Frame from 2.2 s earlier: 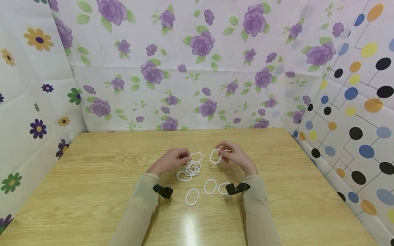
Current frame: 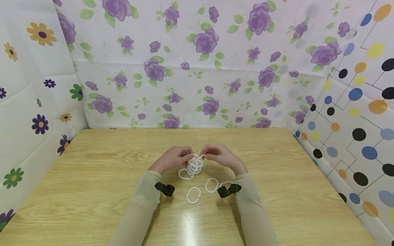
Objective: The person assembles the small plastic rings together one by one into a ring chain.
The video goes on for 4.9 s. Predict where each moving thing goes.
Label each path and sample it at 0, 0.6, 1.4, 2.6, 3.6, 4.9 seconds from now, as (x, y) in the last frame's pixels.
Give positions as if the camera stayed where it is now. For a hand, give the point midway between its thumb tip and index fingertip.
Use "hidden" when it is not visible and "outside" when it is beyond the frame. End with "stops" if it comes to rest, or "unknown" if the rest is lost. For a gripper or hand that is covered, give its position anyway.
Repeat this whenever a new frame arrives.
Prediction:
white plastic ring: (201, 158) (204, 153) (202, 152) (194, 141) (196, 147) (195, 148)
white plastic ring: (212, 185) (212, 185) (212, 185) (212, 185) (209, 166) (211, 161)
left hand: (191, 156) (190, 155) (195, 155) (189, 145) (190, 151) (191, 152)
right hand: (199, 154) (205, 149) (204, 146) (208, 174) (208, 160) (207, 153)

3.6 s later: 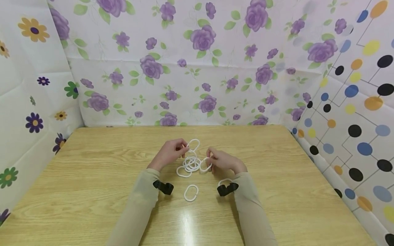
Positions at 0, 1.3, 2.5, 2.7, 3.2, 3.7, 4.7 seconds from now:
white plastic ring: (193, 145) (192, 146) (196, 151) (196, 152) (197, 156) (198, 156) (200, 157)
white plastic ring: (206, 164) (208, 158) (203, 156) (203, 156) (203, 158) (204, 158) (205, 155)
left hand: (187, 149) (189, 150) (191, 153) (192, 154) (193, 157) (193, 158) (196, 156)
right hand: (205, 158) (204, 151) (200, 147) (199, 148) (198, 150) (199, 150) (201, 147)

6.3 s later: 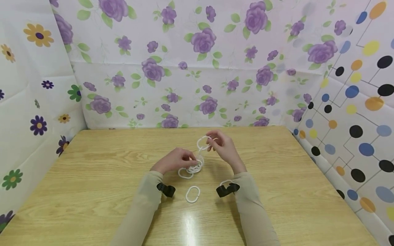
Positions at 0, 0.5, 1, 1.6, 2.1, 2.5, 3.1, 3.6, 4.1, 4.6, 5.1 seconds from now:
white plastic ring: (204, 143) (199, 148) (195, 150) (190, 149) stops
white plastic ring: (193, 194) (193, 194) (193, 194) (193, 194) (193, 194) (193, 194) (193, 189) (194, 178) (196, 148) (192, 142) (200, 145)
left hand: (195, 161) (193, 152) (188, 152) (183, 149) (183, 149) (183, 148) (180, 147) (182, 148) stops
right hand: (205, 137) (201, 142) (197, 145) (196, 148) (190, 178) (189, 194) (189, 190) (189, 176) (193, 149) (192, 139) (199, 141)

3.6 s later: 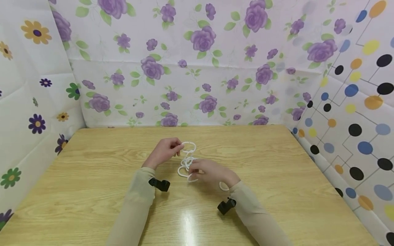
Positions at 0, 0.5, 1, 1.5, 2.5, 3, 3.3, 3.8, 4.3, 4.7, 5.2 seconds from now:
white plastic ring: (194, 177) (195, 146) (192, 141) (199, 143) (197, 145) (198, 145) (197, 142) (197, 139) (193, 140) (191, 143) (190, 144)
right hand: (189, 175) (192, 148) (192, 138) (198, 140) (195, 142) (196, 142) (198, 140) (198, 140) (194, 141) (192, 146) (196, 145)

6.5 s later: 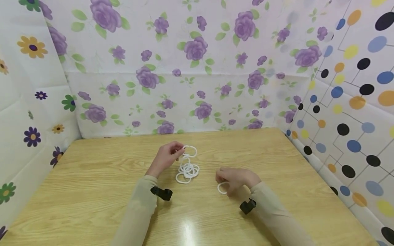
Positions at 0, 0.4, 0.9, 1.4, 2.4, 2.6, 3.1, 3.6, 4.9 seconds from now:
white plastic ring: (190, 151) (191, 152) (190, 151) (188, 151) (188, 154) (189, 155) (192, 158) (193, 159) (211, 156)
white plastic ring: (224, 188) (223, 183) (208, 160) (200, 151) (201, 152) (201, 153) (201, 155) (200, 156) (219, 147)
left hand: (183, 149) (184, 149) (183, 148) (181, 148) (183, 151) (185, 153) (188, 155) (189, 157) (175, 179)
right hand: (223, 186) (215, 180) (205, 157) (199, 150) (199, 146) (198, 147) (198, 148) (198, 148) (217, 140)

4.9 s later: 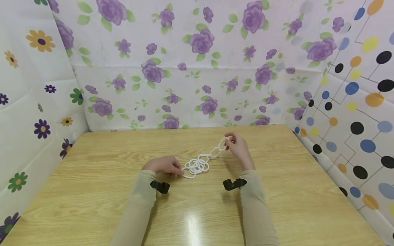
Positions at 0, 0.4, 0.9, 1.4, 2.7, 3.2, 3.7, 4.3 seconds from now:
white plastic ring chain: (198, 165) (199, 165) (198, 165) (204, 162) (246, 155) (244, 156) (222, 160) (217, 167)
white plastic ring: (215, 152) (219, 154) (225, 154) (238, 154) hidden hidden hidden hidden
white plastic ring: (224, 143) (227, 147) (237, 148) (248, 147) (262, 146) (252, 145) (228, 138) (243, 147)
left hand: (179, 174) (185, 173) (170, 174) (157, 166) (141, 154) (147, 151) (167, 150) (162, 155)
right hand: (222, 137) (226, 141) (236, 142) (247, 140) (262, 140) (249, 139) (229, 133) (242, 142)

